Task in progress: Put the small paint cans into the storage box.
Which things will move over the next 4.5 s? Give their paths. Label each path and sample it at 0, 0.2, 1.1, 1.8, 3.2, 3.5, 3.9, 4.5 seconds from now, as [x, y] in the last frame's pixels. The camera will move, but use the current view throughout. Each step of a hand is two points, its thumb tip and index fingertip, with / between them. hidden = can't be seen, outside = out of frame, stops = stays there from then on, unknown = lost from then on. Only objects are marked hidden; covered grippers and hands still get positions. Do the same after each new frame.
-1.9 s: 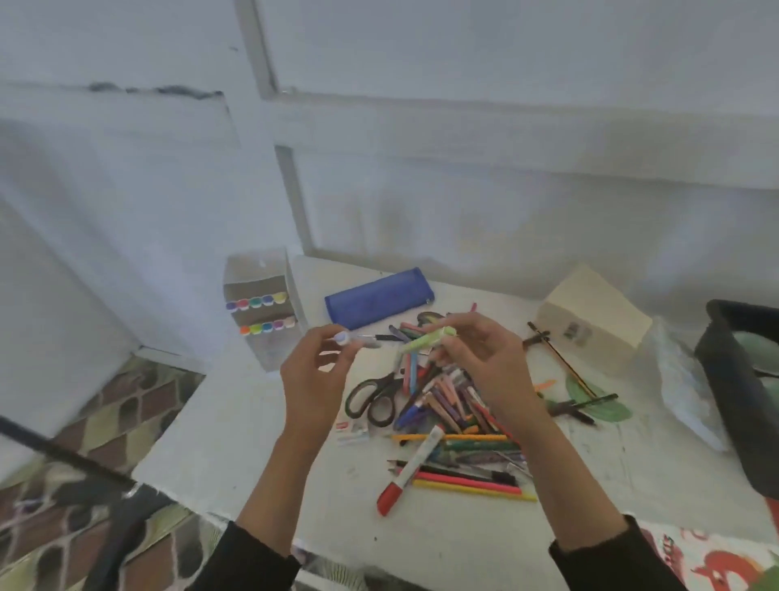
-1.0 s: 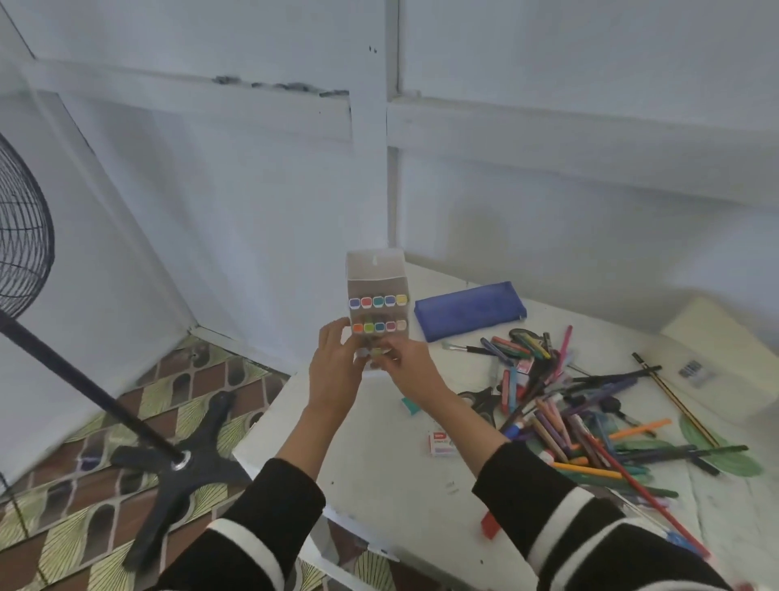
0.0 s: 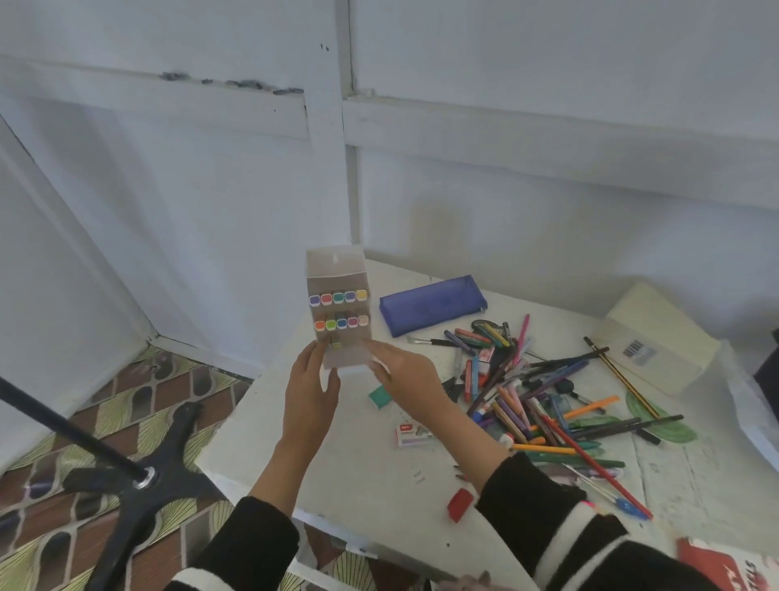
pale pink marker: hidden hidden [527, 380] [526, 394] [365, 344] [361, 344] [353, 347] [353, 347]
left hand: [341, 368]/[327, 338] [344, 376]/[324, 340] [328, 376]/[310, 350] [340, 291]/[334, 267] [325, 293]/[332, 272] [326, 293]/[333, 271] [314, 337]/[294, 309] [379, 405]/[378, 384]
right hand: [369, 362]/[362, 338] [486, 350]/[473, 340] [523, 353]/[530, 358] [527, 388]/[516, 384] [350, 346]/[345, 343] [350, 350]/[344, 341] [396, 396]/[386, 385] [403, 438]/[398, 418]

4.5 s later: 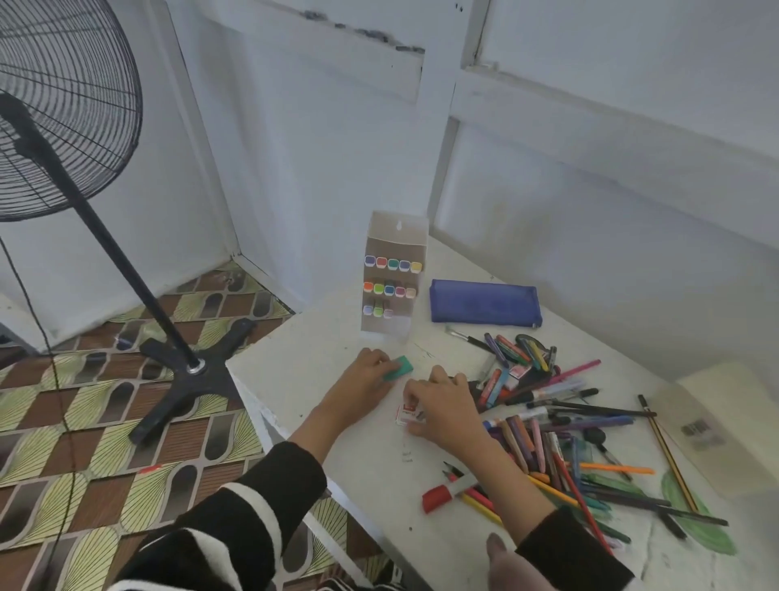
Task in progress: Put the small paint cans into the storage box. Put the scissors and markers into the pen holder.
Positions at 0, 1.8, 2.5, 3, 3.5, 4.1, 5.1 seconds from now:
teal eraser: [399, 368] hidden hidden hidden [345, 325] stops
small white and red box: [410, 414] hidden hidden hidden [367, 328] stops
translucent tiered storage box: [392, 274] [392, 274] [393, 275] [360, 279] stops
beige pen holder: [723, 424] [723, 424] [723, 424] [723, 424] [723, 424] [712, 418] [725, 367]
left hand: [394, 377]/[400, 358] [373, 321]/[371, 324] [372, 312]/[362, 293] [340, 316]/[343, 302] [482, 373]/[498, 361] [686, 398]/[689, 376] [731, 320]/[714, 346]
right hand: [405, 415]/[407, 395] [400, 368]/[405, 354] [391, 327]/[401, 299] [371, 324]/[378, 292] [548, 351]/[536, 332] [759, 429]/outside outside/[741, 343]

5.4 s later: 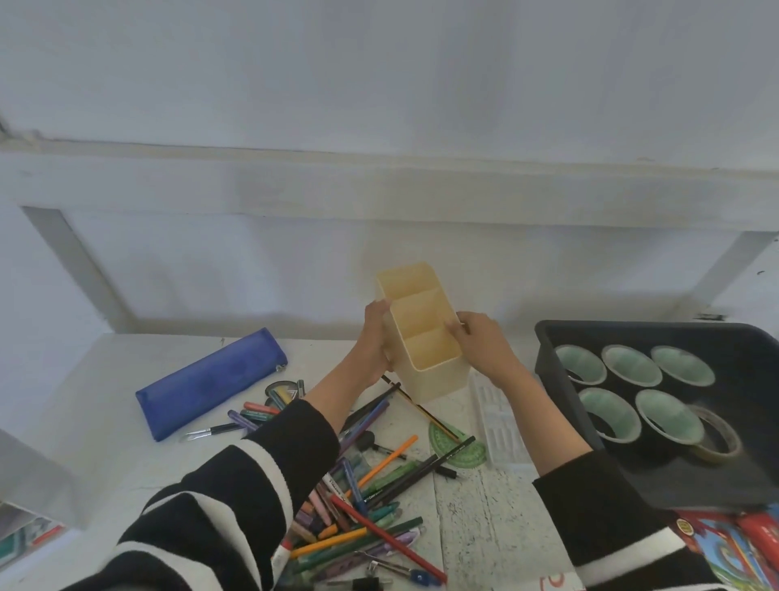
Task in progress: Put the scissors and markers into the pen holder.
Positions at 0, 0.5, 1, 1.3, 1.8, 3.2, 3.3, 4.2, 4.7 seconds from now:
beige pen holder: [421, 331] [429, 331] [400, 365] [393, 375] [387, 383] stops
large black scissors: [199, 531] [199, 531] [199, 531] [199, 531] [199, 531] [140, 470] [141, 457] [175, 429] [299, 307]
small black scissors: [282, 392] [282, 392] [282, 392] [282, 392] [282, 392] [282, 371] [281, 372] [332, 421] [393, 286]
left hand: [389, 299]/[404, 305] [414, 341]/[413, 322] [377, 363]/[385, 342] [373, 375]/[366, 349] [201, 407]/[222, 395] [135, 457]/[143, 446] [136, 442]/[144, 429] [171, 408]/[173, 397] [275, 293]/[274, 285]
right hand: [448, 319]/[449, 339] [458, 342]/[448, 352] [427, 371]/[418, 366] [422, 381]/[414, 379] [328, 372]/[317, 375] [270, 345]/[259, 350] [267, 344]/[255, 351] [311, 399]/[308, 403] [400, 261]/[398, 258]

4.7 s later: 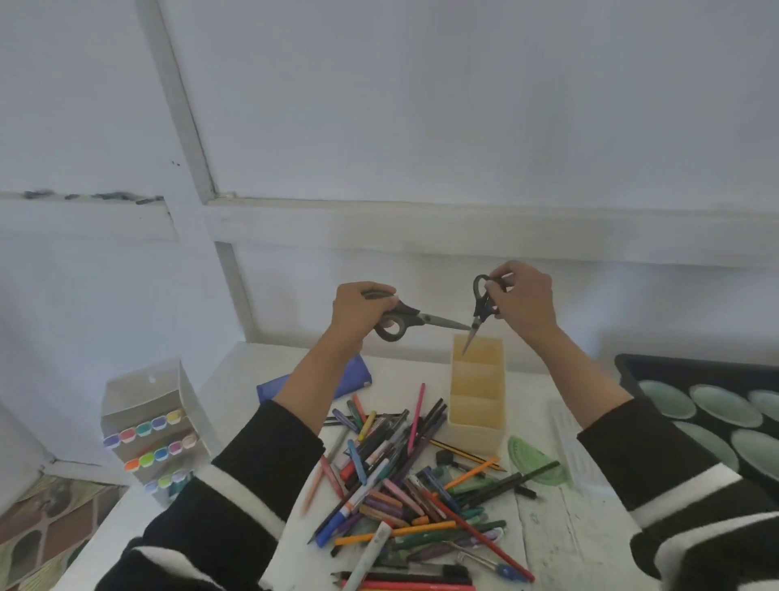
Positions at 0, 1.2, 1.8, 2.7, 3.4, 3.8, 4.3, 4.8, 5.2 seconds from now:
large black scissors: [410, 317] [453, 342] stops
small black scissors: [483, 307] [474, 346] stops
thin black paintbrush: hidden [325, 417] [325, 417] [325, 417] [325, 417] [325, 417] [326, 421] [306, 394] [339, 344]
black paintbrush with silver ferrule: hidden [323, 422] [323, 422] [323, 422] [323, 422] [323, 422] [323, 422] [303, 411] [304, 383]
slim flat red-edged case: hidden hidden hidden hidden [358, 427] [341, 436] [355, 425] stops
left hand: [395, 303]/[395, 297] [398, 429]/[411, 425] [339, 486]/[348, 473] [341, 466]/[352, 440] [339, 464]/[357, 453] [328, 442]/[334, 431] [305, 436]/[308, 435] [270, 416]/[278, 406] [271, 352]/[282, 345]
right hand: [491, 285]/[490, 282] [521, 487]/[513, 485] [464, 521]/[461, 520] [435, 496]/[433, 499] [382, 438]/[374, 437] [358, 438]/[360, 440] [338, 401]/[340, 402] [309, 391]/[309, 393] [335, 327]/[337, 329]

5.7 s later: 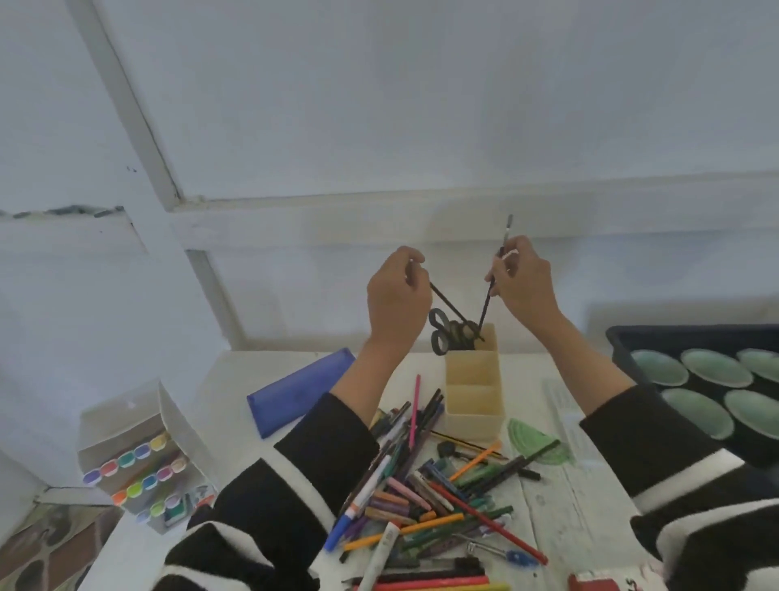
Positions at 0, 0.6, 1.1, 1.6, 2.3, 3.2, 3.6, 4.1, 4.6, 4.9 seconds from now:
thin black paintbrush: [494, 274] [486, 317] hidden hidden hidden hidden hidden hidden hidden hidden
black marker with red cap: [351, 447] [351, 447] [351, 447] [353, 451] [330, 441] [390, 378] [444, 367] [446, 372] stops
marker with black cap: [367, 467] [367, 467] [367, 467] [367, 467] [362, 466] [454, 349] [470, 350] [465, 363] [459, 375] [459, 375]
white marker with red cap: [377, 559] [377, 559] [377, 559] [377, 559] [377, 559] [377, 559] [377, 559] [377, 559] [377, 559] [368, 585]
white marker with blue cap: [358, 503] [358, 503] [358, 503] [358, 503] [358, 503] [358, 503] [358, 503] [358, 503] [358, 503] [345, 523]
left hand: [410, 268]/[422, 264] [452, 291]/[449, 269] [336, 365]/[347, 371] [357, 454]/[346, 441] [330, 443]/[327, 441] [366, 365]/[370, 365] [439, 359]/[437, 352] [369, 426]/[382, 417] [327, 562]/[321, 573] outside
right hand: [498, 258]/[498, 256] [504, 284]/[500, 278] [407, 354]/[396, 357] [391, 438]/[380, 439] [372, 442]/[361, 439] [447, 346]/[448, 334] [464, 355]/[464, 343] [439, 370]/[433, 372] [347, 506]/[343, 500] [338, 519]/[334, 516]

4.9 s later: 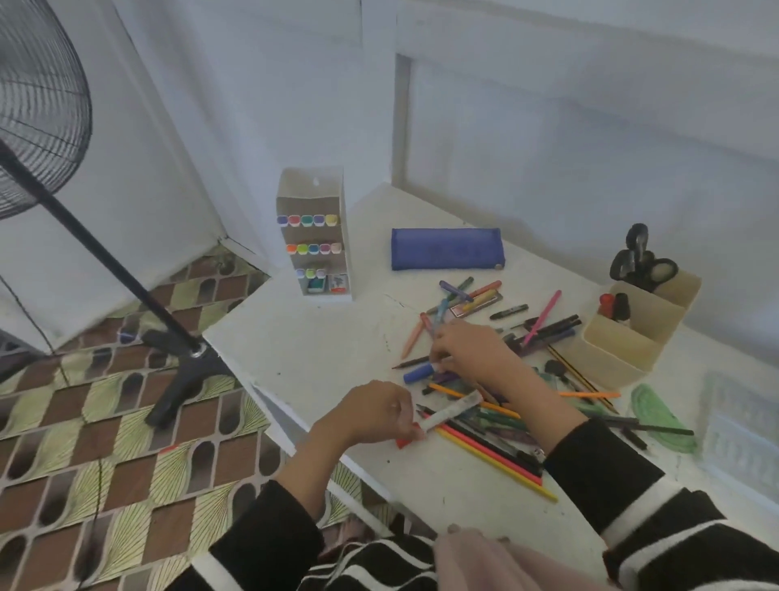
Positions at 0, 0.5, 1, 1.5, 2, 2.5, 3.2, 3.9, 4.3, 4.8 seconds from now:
white marker with red cap: [439, 418] [424, 373] [525, 308] [632, 290] [620, 293] stops
white marker with blue cap: [433, 368] [475, 303] [680, 293] [684, 299] [636, 311] [638, 318] stops
slim flat red-edged case: [477, 302] [477, 302] [477, 302] [477, 302] [477, 302] [477, 302] [477, 302] [491, 311] [501, 318] [668, 327]
left hand: [425, 435]/[403, 426] [407, 361]/[408, 365] [509, 296]/[511, 296] [639, 279]/[644, 271] [597, 267]/[603, 270] [428, 322]/[438, 313] [398, 348]/[402, 334] [410, 346]/[407, 323] [410, 346]/[407, 324] [470, 316]/[469, 297]
right hand: [432, 361]/[429, 357] [473, 299]/[473, 293] [682, 289]/[694, 278] [701, 291]/[702, 283] [645, 322]/[642, 310] [582, 383]/[572, 377] [475, 323]/[460, 313] [473, 351]/[455, 329] [497, 308]/[500, 295] [718, 309]/[726, 300]

